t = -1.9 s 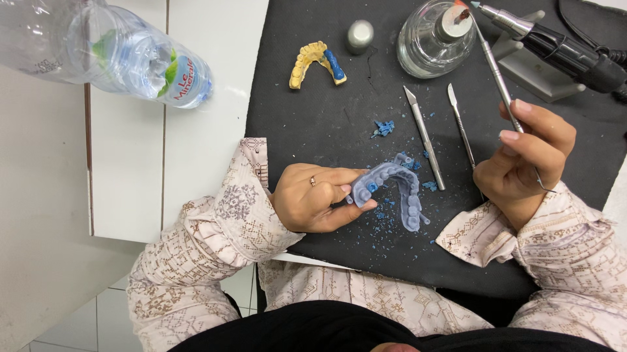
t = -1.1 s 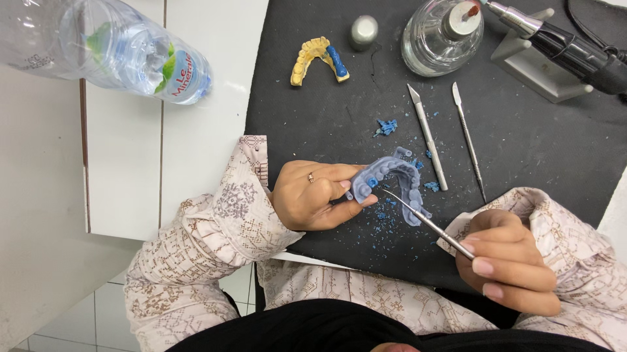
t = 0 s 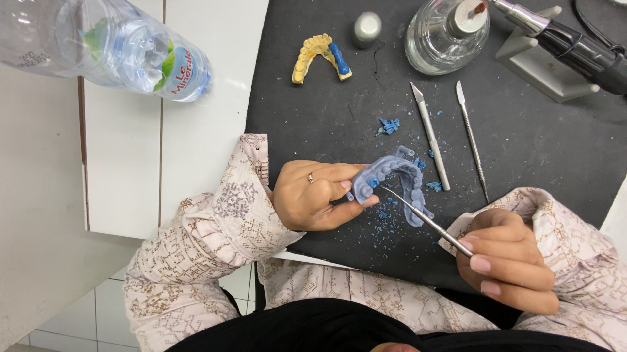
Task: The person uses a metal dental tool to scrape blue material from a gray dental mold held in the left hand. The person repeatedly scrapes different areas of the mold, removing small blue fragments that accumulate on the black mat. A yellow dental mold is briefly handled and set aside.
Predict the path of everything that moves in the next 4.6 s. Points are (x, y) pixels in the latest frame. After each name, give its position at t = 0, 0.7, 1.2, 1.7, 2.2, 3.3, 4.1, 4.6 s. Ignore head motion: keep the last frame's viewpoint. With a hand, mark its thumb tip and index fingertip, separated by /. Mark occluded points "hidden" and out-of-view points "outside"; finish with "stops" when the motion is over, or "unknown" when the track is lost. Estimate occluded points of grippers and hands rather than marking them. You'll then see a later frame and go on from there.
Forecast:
gray dental arch mold: (396, 165) (396, 165) (398, 164) (398, 165) (399, 167) (393, 167) (364, 120) (368, 116)
double-ended curved metal dental tool: (453, 242) (457, 239) (550, 101) (537, 93) (524, 81) (521, 85) (478, 176) (474, 175)
left hand: (376, 201)/(337, 189) (375, 200)/(336, 188) (376, 198)/(340, 188) (375, 199)/(337, 193) (374, 199)/(335, 192) (367, 193)/(332, 192) (341, 156)/(302, 158) (343, 153)/(304, 153)
right hand: (494, 284)/(500, 278) (499, 282)/(505, 279) (566, 149)/(567, 136) (551, 130)/(557, 117) (534, 121)/(541, 100) (527, 125)/(528, 108) (498, 181)/(505, 182) (478, 170)/(479, 172)

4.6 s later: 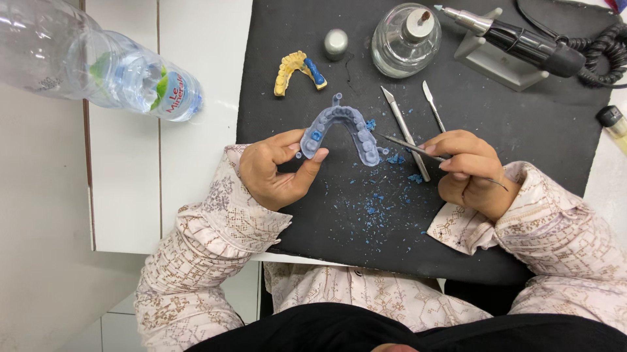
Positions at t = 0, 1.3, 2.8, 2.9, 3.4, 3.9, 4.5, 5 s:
gray dental arch mold: (340, 115) (364, 140) (376, 168) stops
double-ended curved metal dental tool: (446, 162) (457, 193) (431, 230) stops
left hand: (323, 151)/(287, 152) (343, 168)/(316, 161) (356, 198)/(326, 183) stops
right hand: (449, 157)/(449, 159) (478, 226)/(502, 229) (463, 252)/(478, 261) (460, 249)/(477, 260) (473, 264)/(478, 260) (464, 250)/(478, 260) (451, 244)/(477, 260) (449, 240)/(477, 262)

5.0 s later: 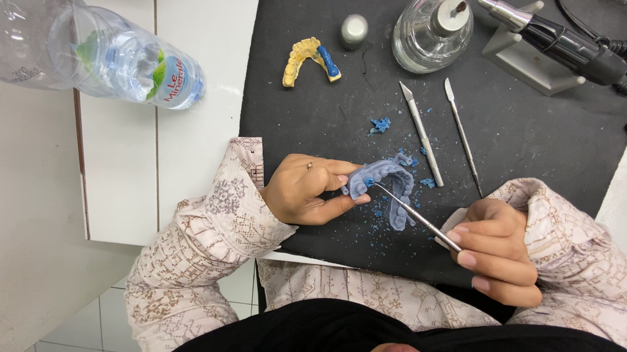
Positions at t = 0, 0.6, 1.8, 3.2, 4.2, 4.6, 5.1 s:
gray dental arch mold: (389, 169) (389, 169) (389, 166) (389, 165) (350, 98) stops
double-ended curved metal dental tool: (442, 237) (444, 239) (526, 81) (513, 92) (473, 171) (464, 168) (479, 152)
left hand: (365, 200)/(335, 183) (364, 201)/(334, 183) (368, 199)/(328, 193) (365, 198)/(327, 191) (327, 134)/(294, 133) stops
right hand: (461, 248)/(488, 273) (460, 248)/(491, 275) (526, 125)/(523, 120) (527, 132)/(522, 126) (482, 167)/(492, 173) (471, 162)/(477, 164) (501, 161)/(502, 145)

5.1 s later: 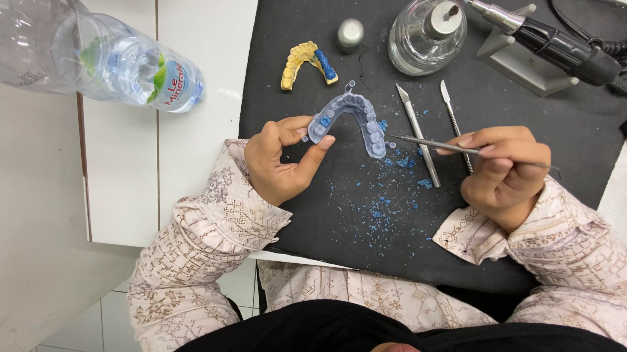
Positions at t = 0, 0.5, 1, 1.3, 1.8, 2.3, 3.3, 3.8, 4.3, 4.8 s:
gray dental arch mold: (349, 104) (348, 103) (349, 105) (351, 105) (352, 108) (366, 129) (379, 160) stops
double-ended curved metal dental tool: (472, 152) (481, 123) (472, 111) (466, 108) (474, 104) (488, 97) (474, 170) (468, 169) stops
left hand: (328, 138)/(294, 137) (329, 137)/(295, 135) (328, 138)/(296, 136) (330, 138)/(297, 136) (331, 141)/(299, 138) (345, 157)/(315, 150) (355, 186)/(321, 175) stops
right hand: (494, 159)/(494, 144) (510, 119)/(505, 114) (510, 98)/(494, 102) (514, 89)/(493, 98) (530, 88)/(505, 100) (546, 87)/(516, 102) (541, 174)/(526, 153) (533, 173)/(518, 153) stops

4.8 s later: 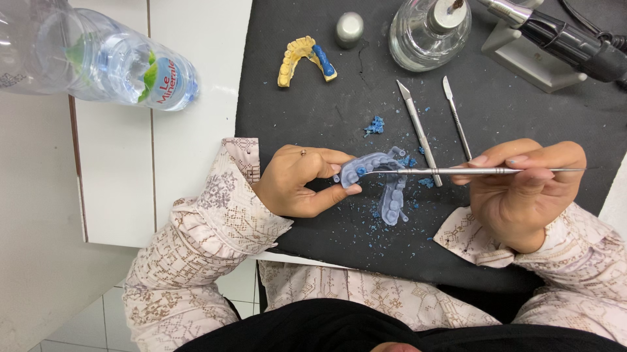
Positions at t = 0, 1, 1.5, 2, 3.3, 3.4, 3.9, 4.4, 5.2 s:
gray dental arch mold: (383, 162) (383, 163) (382, 170) (380, 177) (352, 110) (346, 102) stops
double-ended curved metal dental tool: (472, 171) (474, 171) (513, 170) (500, 140) (504, 93) (503, 91) (469, 160) (462, 171) (483, 137)
left hand: (355, 191)/(323, 179) (356, 192)/(323, 179) (355, 195)/(335, 171) (354, 196)/(335, 175) (327, 141)/(297, 136) (323, 134)/(294, 130) stops
right hand: (539, 175)/(526, 155) (541, 177)/(525, 157) (583, 196)/(565, 166) (504, 159)/(509, 175) (514, 126)/(509, 128) (513, 127)/(508, 129) (491, 161)/(502, 163) (465, 167)/(472, 172) (523, 142)/(515, 128)

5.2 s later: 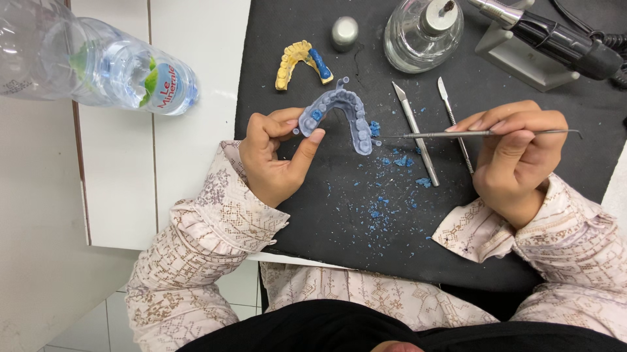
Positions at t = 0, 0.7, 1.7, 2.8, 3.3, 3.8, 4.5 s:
double-ended curved metal dental tool: (476, 133) (469, 129) (469, 117) (473, 119) (470, 132) (455, 165) (450, 163)
clump of blue wax: (374, 128) (374, 128) (374, 128) (374, 128) (377, 127) (376, 117) (368, 112)
right hand: (516, 136)/(507, 123) (503, 124)/(495, 117) (505, 105)/(492, 109) (511, 113)/(498, 108) (499, 136)/(494, 122) (459, 166)/(462, 169) (459, 172)/(461, 174)

